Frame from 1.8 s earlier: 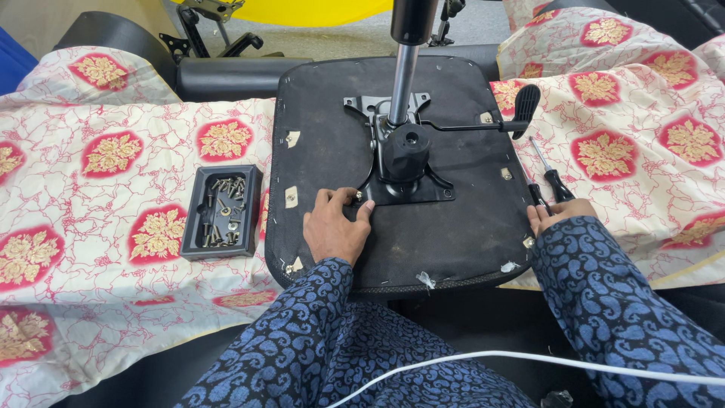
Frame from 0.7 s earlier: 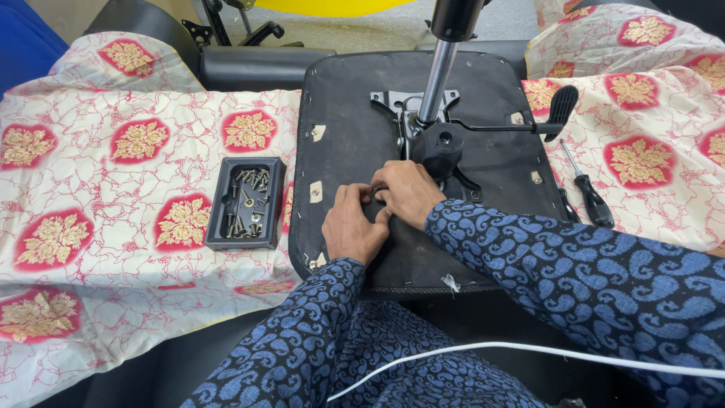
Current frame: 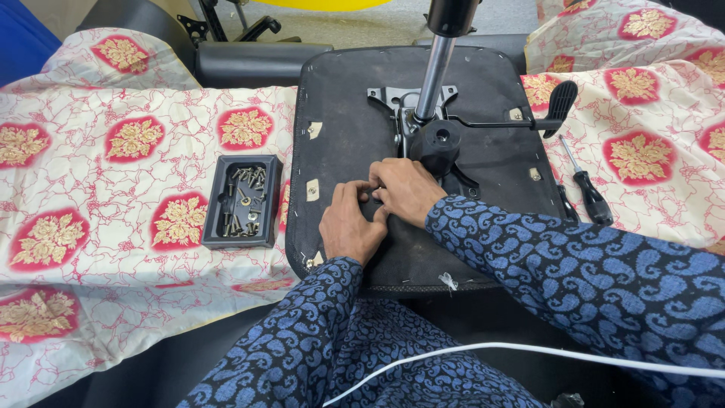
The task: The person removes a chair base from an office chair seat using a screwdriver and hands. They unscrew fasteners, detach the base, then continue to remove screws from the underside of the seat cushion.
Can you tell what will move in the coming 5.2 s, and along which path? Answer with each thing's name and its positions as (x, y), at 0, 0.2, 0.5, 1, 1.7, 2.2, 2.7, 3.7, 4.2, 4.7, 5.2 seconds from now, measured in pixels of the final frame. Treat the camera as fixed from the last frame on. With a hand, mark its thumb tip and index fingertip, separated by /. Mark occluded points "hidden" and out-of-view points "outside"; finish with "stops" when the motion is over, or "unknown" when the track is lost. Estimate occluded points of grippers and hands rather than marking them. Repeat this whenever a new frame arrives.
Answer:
right hand: (375, 194)/(376, 183) (378, 203)/(372, 185) (383, 197)/(370, 186) (379, 195)/(373, 182) (381, 194)/(370, 180) (378, 192)/(373, 178) (381, 197)/(372, 181) (379, 195)/(373, 173) (380, 200)/(373, 182) (385, 206)/(374, 184) (386, 204)/(370, 171)

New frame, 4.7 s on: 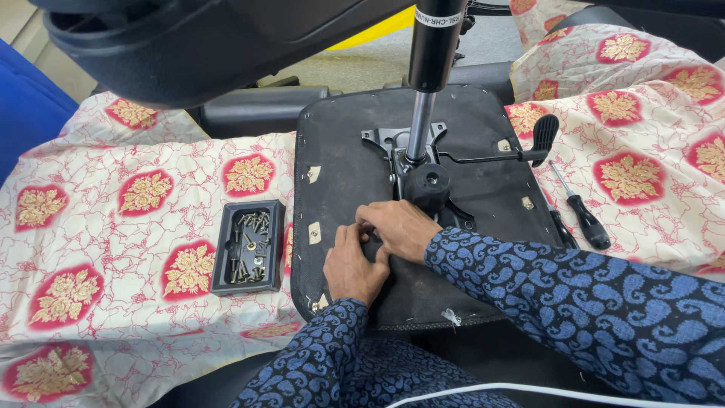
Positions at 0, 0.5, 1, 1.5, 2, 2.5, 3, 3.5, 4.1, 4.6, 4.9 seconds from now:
black office chair base with gas cylinder and mounting plate: (428, 77) (428, 77) (428, 77) (428, 77) (428, 77) (428, 77) (435, 62) (449, 52) (350, 44) (145, 69) (81, 102)
small metal screw: hidden hidden hidden hidden (375, 227) (608, 242) hidden hidden hidden hidden hidden
left hand: (385, 252)/(363, 230) (386, 251)/(367, 228) (390, 255)/(370, 230) (392, 262)/(369, 230) (392, 263)/(367, 232) (376, 214)/(358, 198) (476, 68)/(416, 53) (471, 64)/(426, 35) (379, 62)/(340, 32) (196, 84)/(162, 64) (114, 92)/(91, 77)
right hand: (376, 243)/(364, 222) (377, 241)/(360, 210) (381, 237)/(353, 204) (378, 236)/(374, 216) (383, 228)/(374, 220) (575, 220)/(584, 215) (558, 207)/(567, 217) (487, 204)/(493, 209) (458, 180)/(488, 166) (352, 178)/(357, 177) (302, 199)/(303, 198)

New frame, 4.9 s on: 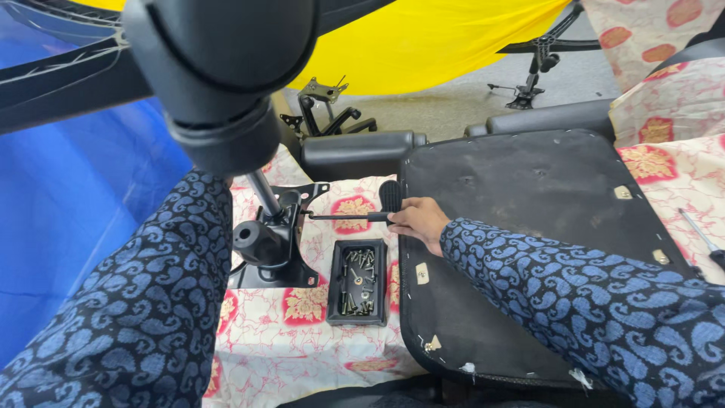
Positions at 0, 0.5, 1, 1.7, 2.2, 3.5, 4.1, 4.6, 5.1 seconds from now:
black office chair base with gas cylinder and mounting plate: (232, 136) (176, 145) (185, 151) (212, 155) stops
black-handled screwdriver: (713, 249) (713, 249) (713, 249) (713, 249) outside (522, 149) (476, 143) (460, 146) (453, 147)
left hand: (245, 121)/(226, 108) (207, 157)/(198, 144) (221, 168)/(211, 148) (252, 196)/(214, 191) (460, 214)/(436, 186) (452, 224)/(428, 199) (457, 230)/(427, 195) stops
right hand: (392, 216)/(392, 215) (352, 225)/(351, 223) (353, 229)/(356, 222) (583, 194)/(581, 182) outside (474, 151)/(482, 123) (464, 136)/(478, 115) (452, 139)/(465, 118) (448, 141)/(458, 119)

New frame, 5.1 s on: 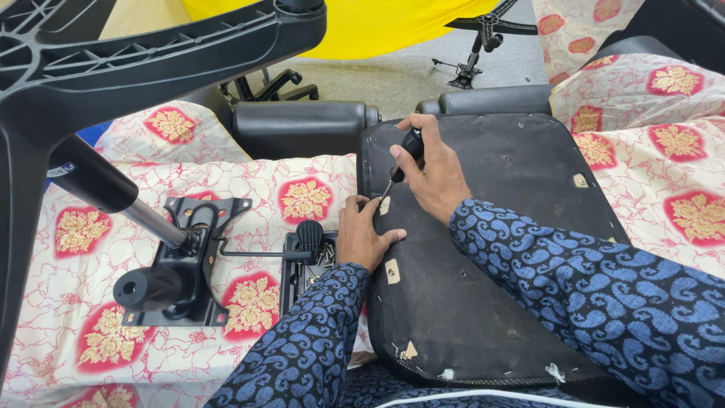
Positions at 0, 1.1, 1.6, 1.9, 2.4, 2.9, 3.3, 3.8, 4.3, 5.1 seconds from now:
right hand: (396, 150)/(406, 127) (389, 151)/(385, 119) (393, 135)/(386, 114) (398, 142)/(388, 123) (389, 133)/(383, 111) (403, 127)/(389, 113) (395, 128)/(391, 104) (383, 127)/(382, 111) (411, 129)/(398, 117) (383, 127)/(381, 115)

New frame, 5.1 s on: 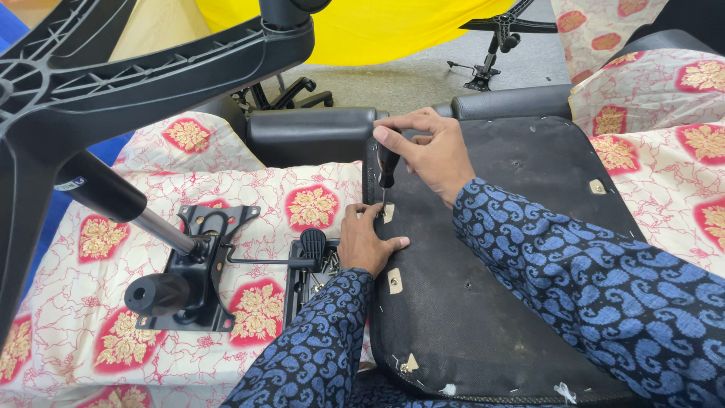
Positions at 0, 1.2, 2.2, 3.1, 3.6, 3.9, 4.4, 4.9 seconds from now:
black-handled screwdriver: (387, 170) (395, 160) (394, 157) (398, 156) (396, 161) stops
right hand: (379, 135)/(378, 124) (400, 122)/(396, 109) (401, 122)/(397, 105) (401, 112)/(404, 102) (398, 114)/(399, 106) (414, 127)/(399, 118) (411, 129)/(395, 115) (412, 121)/(393, 111)

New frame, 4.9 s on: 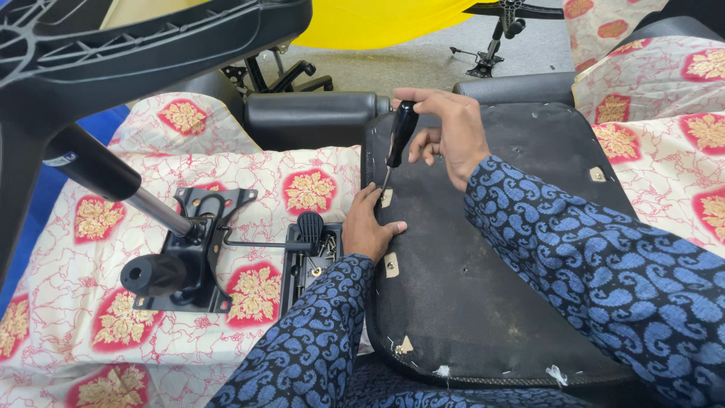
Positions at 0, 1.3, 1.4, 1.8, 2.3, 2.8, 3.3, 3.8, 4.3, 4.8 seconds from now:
right hand: (420, 105)/(401, 95) (409, 108)/(397, 94) (402, 106)/(398, 90) (404, 104)/(400, 89) (397, 108)/(391, 95) (407, 104)/(403, 90) (395, 102)/(394, 91) (395, 100)/(394, 85) (397, 103)/(394, 89) (404, 103)/(400, 87)

